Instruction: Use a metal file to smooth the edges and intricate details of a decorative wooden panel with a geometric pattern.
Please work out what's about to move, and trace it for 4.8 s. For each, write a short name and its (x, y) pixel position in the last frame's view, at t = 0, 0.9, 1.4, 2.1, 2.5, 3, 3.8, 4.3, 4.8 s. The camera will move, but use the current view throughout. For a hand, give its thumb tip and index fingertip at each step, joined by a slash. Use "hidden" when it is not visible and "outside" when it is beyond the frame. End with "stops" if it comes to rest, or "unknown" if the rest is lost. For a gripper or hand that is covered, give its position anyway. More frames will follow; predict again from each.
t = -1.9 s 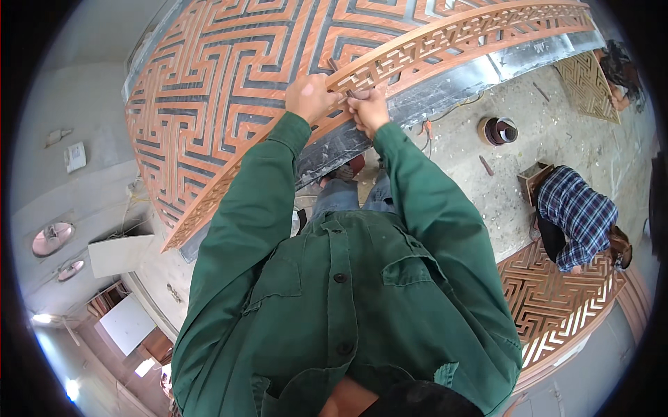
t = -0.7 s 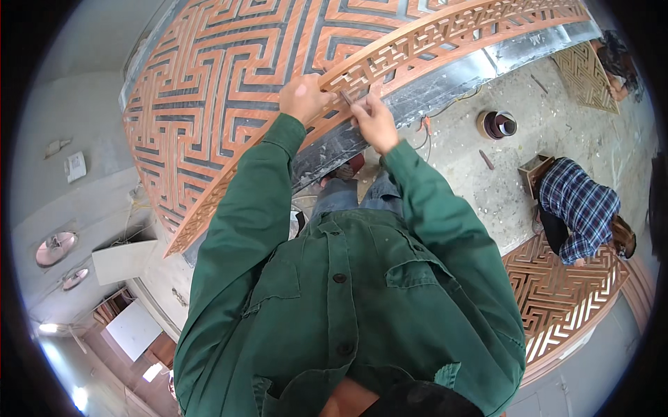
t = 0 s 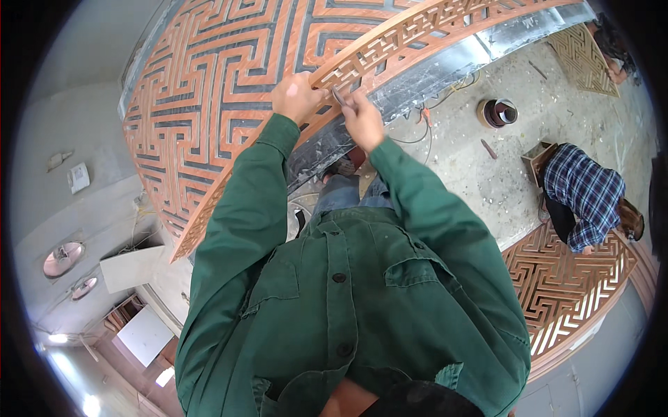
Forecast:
long flat file: (339, 99) (397, 91) (348, 31) (345, 26) (344, 28) (344, 28) (358, 110) (362, 94) (354, 97)
long narrow wooden lattice strip: (329, 83) (331, 82) (319, 97) (308, 105) (309, 105) (306, 105) (318, 91) stops
left hand: (326, 93)/(313, 87) (326, 91)/(312, 85) (346, 112)/(331, 92) (370, 115)/(335, 83) (362, 121)/(333, 92) (353, 123)/(334, 93) (322, 99)/(311, 88) (323, 101)/(312, 89) (326, 97)/(316, 83)
right hand: (346, 107)/(349, 105) (390, 122)/(402, 113) (361, 57)/(367, 41) (359, 55)/(366, 35) (359, 57)/(365, 37) (358, 56)/(365, 36) (384, 125)/(381, 111) (394, 107)/(380, 90) (390, 122)/(362, 96)

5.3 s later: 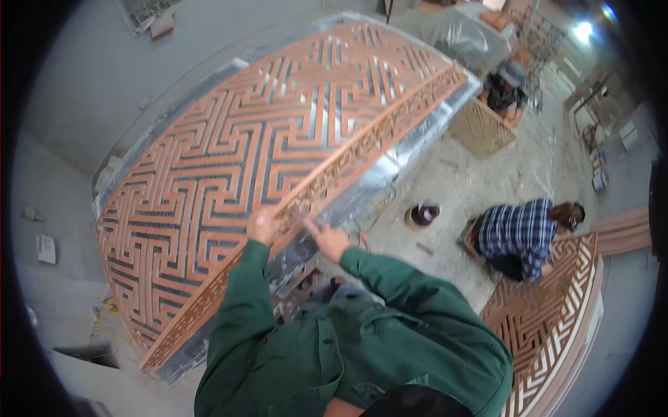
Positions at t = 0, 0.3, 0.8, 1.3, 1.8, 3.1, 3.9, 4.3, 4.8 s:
long flat file: (303, 220) (295, 213) (289, 219) (300, 218) (294, 217) (298, 216) (299, 216) (304, 218) (306, 218)
left hand: (284, 220)/(277, 212) (283, 216)/(273, 209) (283, 219)/(274, 213) (283, 227)/(279, 212) (285, 212)/(278, 196) (290, 213)/(285, 202) (288, 210)/(281, 196) (289, 209)/(282, 195) (292, 211)/(287, 196)
right hand: (321, 238)/(304, 217) (304, 229)/(297, 210) (295, 234)/(290, 217) (304, 232)/(297, 211) (303, 233)/(295, 215) (309, 232)/(300, 210) (310, 232)/(298, 209) (321, 239)/(309, 218) (322, 238)/(308, 215)

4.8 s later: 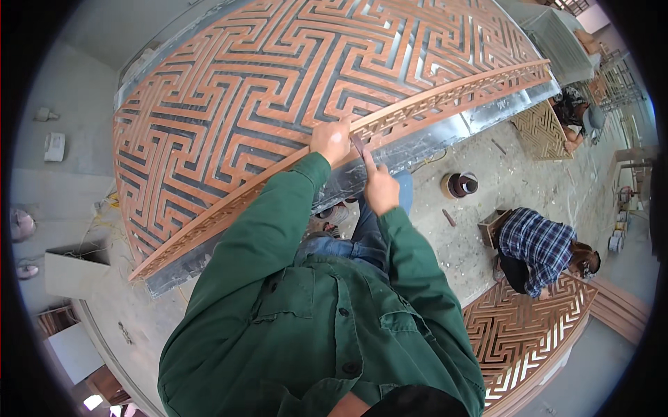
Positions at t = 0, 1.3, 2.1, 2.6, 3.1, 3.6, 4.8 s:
long flat file: (362, 151) (363, 153) (353, 148) (350, 150) (349, 146) (359, 158) (366, 149)
left hand: (350, 138)/(349, 121) (337, 142)/(331, 128) (341, 139)/(332, 125) (338, 138)/(330, 124) (340, 145)/(334, 126) (346, 144)/(340, 131) (341, 140)/(339, 130)
right hand: (372, 178)/(366, 149) (369, 170)/(369, 151) (364, 173)/(356, 146) (361, 179)/(353, 152) (359, 169)/(350, 147) (375, 185)/(365, 161) (373, 164)/(366, 144)

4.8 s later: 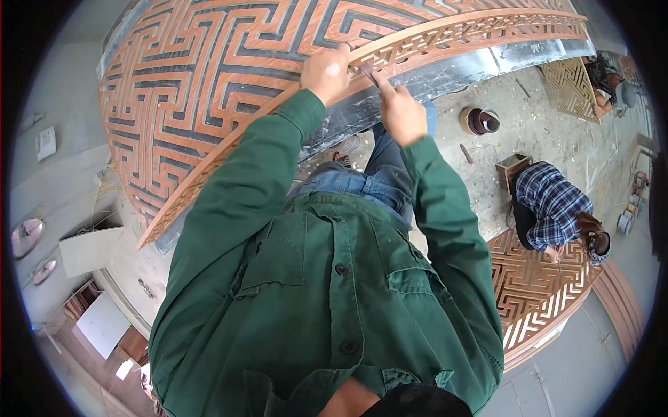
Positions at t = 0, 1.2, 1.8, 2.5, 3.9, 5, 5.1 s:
long flat file: (376, 79) (365, 87) (361, 77) (359, 82) (349, 81) (338, 65) (336, 55)
long narrow wooden lattice strip: (341, 71) (338, 69) (340, 71) (330, 63) (326, 54) stops
left hand: (344, 69)/(342, 58) (340, 70)/(335, 58) (345, 74)/(339, 61) (300, 85)/(296, 73) (328, 62)/(315, 53) stops
right hand: (384, 97)/(375, 73) (376, 105)/(377, 97) (368, 90)/(371, 84) (368, 102)/(373, 88) (357, 111)/(354, 87) (346, 83)/(347, 72) (345, 70)/(350, 64)

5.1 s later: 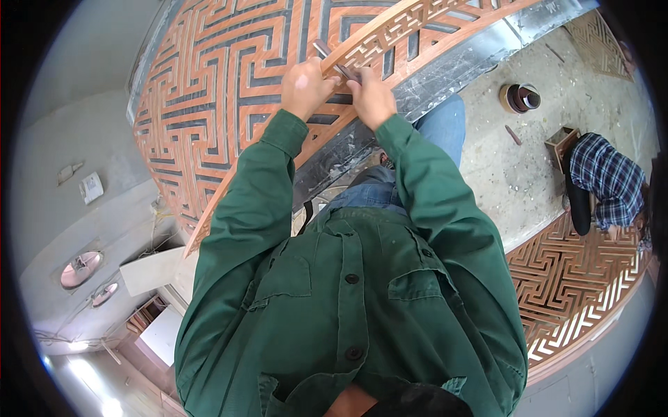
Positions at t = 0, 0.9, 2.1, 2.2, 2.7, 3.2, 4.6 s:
long flat file: (340, 68) (346, 71) (356, 87) (351, 81) (349, 78) (394, 123) (339, 69)
right hand: (354, 81)/(358, 72) (360, 88)/(362, 88) (374, 112)/(376, 113) (366, 98)/(367, 101) (361, 95)/(362, 97) (411, 149)/(406, 152) (357, 88)/(361, 86)

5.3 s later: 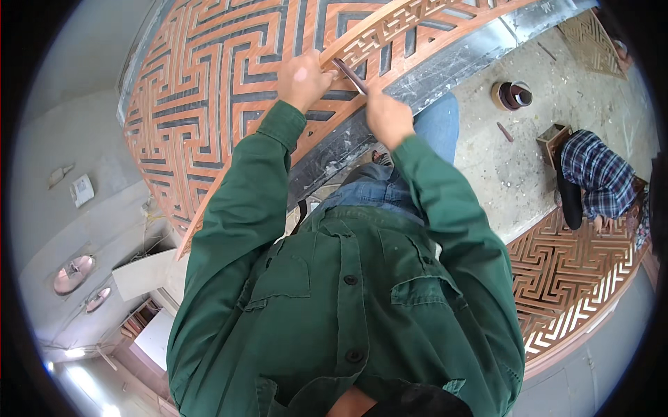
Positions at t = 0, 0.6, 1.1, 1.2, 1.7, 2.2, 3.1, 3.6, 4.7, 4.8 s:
long flat file: (351, 76) (343, 70) (349, 72) (339, 57) (342, 56) (349, 68) (380, 103) (346, 104) (341, 92) (340, 83)
left hand: (334, 73)/(316, 68) (337, 73)/(319, 66) (338, 73)/(319, 65) (340, 74)/(323, 68) (338, 73)/(324, 68) (338, 73)/(325, 66) (335, 71)/(320, 64) (322, 88)/(307, 80) (318, 86)/(303, 75) (317, 86)/(303, 75)
right hand: (375, 105)/(377, 105) (355, 90)/(362, 89) (365, 98)/(375, 99) (353, 75)/(363, 76) (348, 72)/(358, 74) (355, 87)/(360, 89) (392, 131)/(399, 132) (369, 124)/(365, 136) (384, 116)/(363, 90) (386, 97)/(355, 76)

